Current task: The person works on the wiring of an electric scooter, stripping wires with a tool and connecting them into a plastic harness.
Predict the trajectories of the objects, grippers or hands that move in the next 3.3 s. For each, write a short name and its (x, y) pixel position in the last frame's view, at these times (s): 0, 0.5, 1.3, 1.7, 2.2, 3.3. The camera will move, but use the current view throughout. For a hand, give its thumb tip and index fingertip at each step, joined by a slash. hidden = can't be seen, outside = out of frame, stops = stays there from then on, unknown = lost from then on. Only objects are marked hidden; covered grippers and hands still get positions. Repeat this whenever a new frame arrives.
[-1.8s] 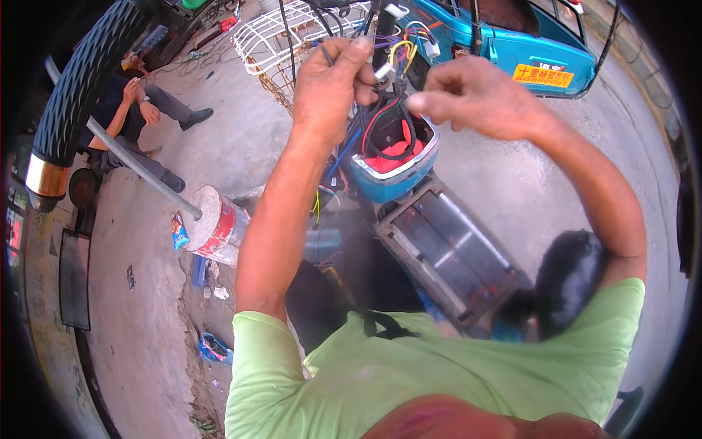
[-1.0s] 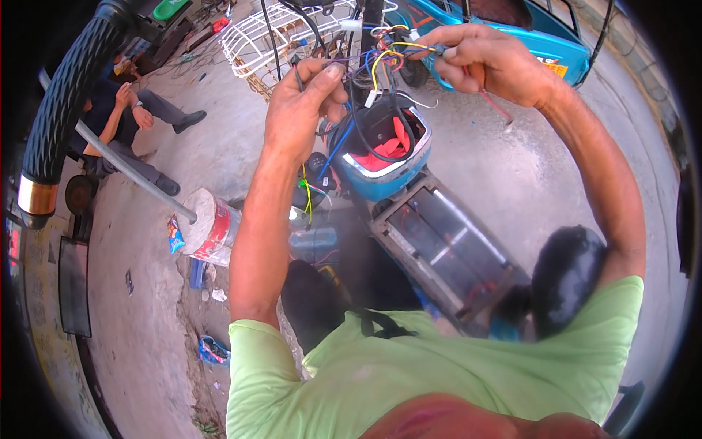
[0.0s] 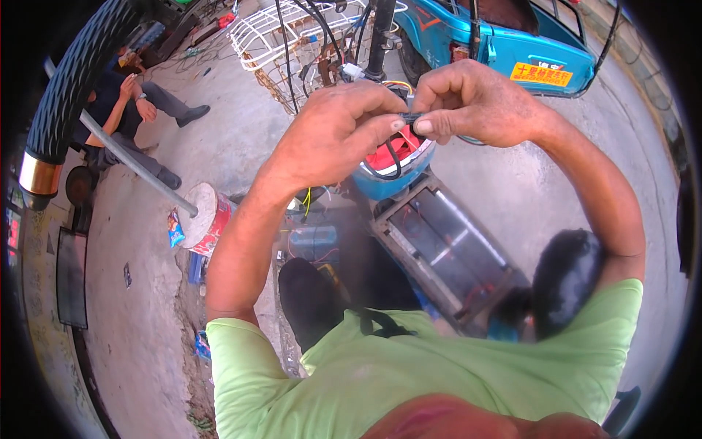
multicolored wire harness with white connectors: (397, 94) (389, 105) (358, 91) (401, 125) (372, 117) (403, 144)
left hand: (397, 121)/(397, 117) (392, 133)/(388, 131) (272, 110)/(297, 97) (358, 154)/(377, 141) (310, 137)/(322, 119) (370, 105)/(369, 103)
right hand: (418, 132)/(425, 129) (405, 140)/(426, 143) (388, 107)/(373, 155) (412, 48)/(378, 82) (394, 105)/(374, 85) (392, 122)/(384, 103)

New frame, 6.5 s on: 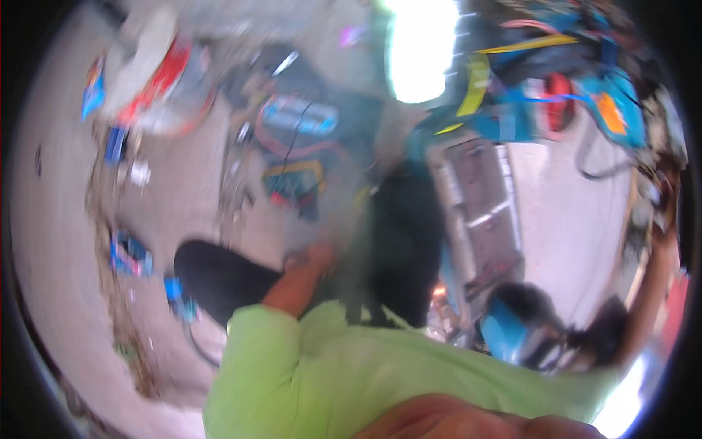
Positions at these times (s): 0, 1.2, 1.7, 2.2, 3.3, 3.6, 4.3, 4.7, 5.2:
yellow and black pliers: hidden (362, 262) (391, 231) (503, 229) (620, 169) (631, 167) (633, 152) (634, 122) (258, 208)
left hand: (331, 254)/(328, 255) (344, 264)/(376, 244) (400, 261)/(421, 202) (525, 240)/(513, 221) (581, 225)/(620, 162) (595, 215)/(629, 165) (619, 195)/(614, 162) (628, 192)/(598, 150) (254, 222)/(262, 218)

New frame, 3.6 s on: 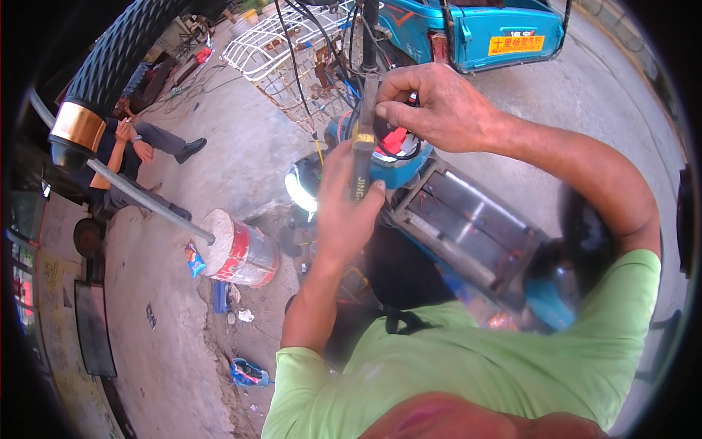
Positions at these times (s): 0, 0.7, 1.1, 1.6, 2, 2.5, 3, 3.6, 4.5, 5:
multicolored wire harness with white connectors: (406, 121) (405, 117) (405, 115) (397, 115) (396, 95) (414, 59) (402, 58) (331, 88) (323, 97) (322, 104)
yellow and black pliers: (363, 145) (362, 136) (312, 158) (306, 295) (292, 351) hidden hidden hidden hidden hidden
left hand: (372, 184)/(361, 147) (380, 158)/(369, 150) (322, 180)/(340, 168) (304, 301)/(312, 301) (285, 343)/(291, 343) (276, 316)/(276, 315) (394, 123)/(366, 90) (336, 95)/(354, 73) (329, 108)/(352, 94) (331, 116)/(346, 98)
right hand: (385, 109)/(386, 107) (389, 104)/(388, 104) (390, 101)/(393, 99) (390, 90)/(382, 87) (405, 54)/(395, 58) (433, 22)/(417, 31) (422, 21)/(407, 30) (381, 118)/(403, 125) (386, 92)/(388, 100) (386, 122)/(387, 123)

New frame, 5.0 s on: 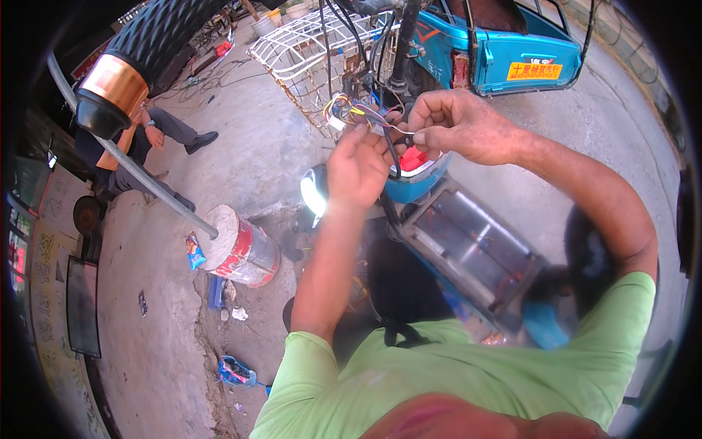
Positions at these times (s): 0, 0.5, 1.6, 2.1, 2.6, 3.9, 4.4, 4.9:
multicolored wire harness with white connectors: (353, 112) (346, 112) hidden hidden hidden (401, 116) (404, 108) (400, 119)
flattened roll of black electrical tape: hidden hidden hidden hidden hidden (338, 125) (367, 127) (355, 138)
left hand: (359, 124)/(375, 109) (345, 126)/(360, 113) (293, 280)/(296, 278) (291, 297)/(293, 296) (326, 317)/(324, 317) (367, 123)/(363, 111) (380, 125)/(383, 110) (326, 114)/(351, 84)
right hand: (416, 138)/(416, 139) (420, 116)/(419, 120) unknown

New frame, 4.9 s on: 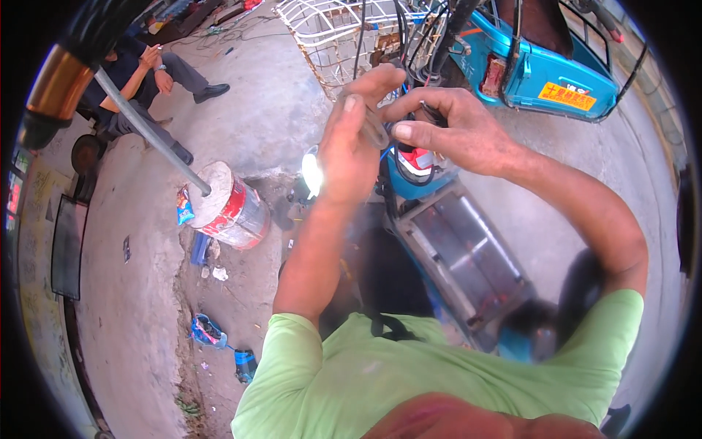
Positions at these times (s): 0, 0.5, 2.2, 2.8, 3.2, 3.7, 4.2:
multicolored wire harness with white connectors: (428, 119) (436, 120) (441, 149) (442, 152) (445, 147) (444, 149) (443, 156)
flattened roll of black electrical tape: (373, 130) (383, 106) (404, 105) (401, 109) (404, 110) (403, 111) (414, 128)
left hand: (345, 97)/(381, 67) (376, 108)/(361, 71) (389, 122)/(384, 111) (382, 120)/(384, 116) (384, 121)/(385, 106) (380, 115)/(382, 108) (347, 66)/(345, 58)
right hand: (396, 131)/(397, 126) (404, 125)/(406, 129) (408, 126)/(413, 125) (405, 118)/(424, 133) (406, 115)/(423, 134) (408, 118)/(430, 136) (429, 139)/(435, 142)

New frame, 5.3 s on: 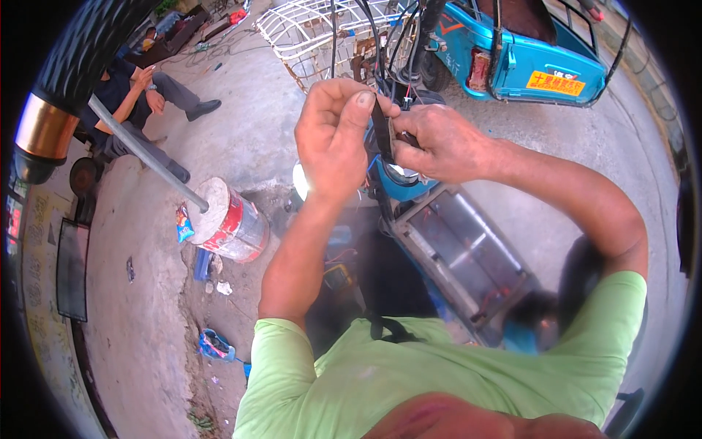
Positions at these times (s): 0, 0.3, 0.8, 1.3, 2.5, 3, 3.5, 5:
multicolored wire harness with white connectors: (417, 171) (426, 165) (403, 152) (390, 153) (393, 156) (398, 157) (399, 149) (394, 161)
flattened roll of black electrical tape: (382, 132) (351, 151) (362, 168) hidden hidden hidden (359, 168) hidden
left hand: (370, 98)/(366, 95) (348, 99)/(348, 100) (375, 118)/(373, 114) (375, 118)/(372, 111) (367, 141)/(367, 128) (370, 142)/(374, 135) (364, 130)/(385, 144) (371, 142)/(373, 131)
right hand: (398, 149)/(403, 143) (395, 138)/(394, 134) (400, 128)/(394, 114) (389, 130)/(388, 126) (387, 129)/(386, 126) (389, 135)/(389, 133) (404, 136)/(408, 131) (392, 146)/(395, 126)

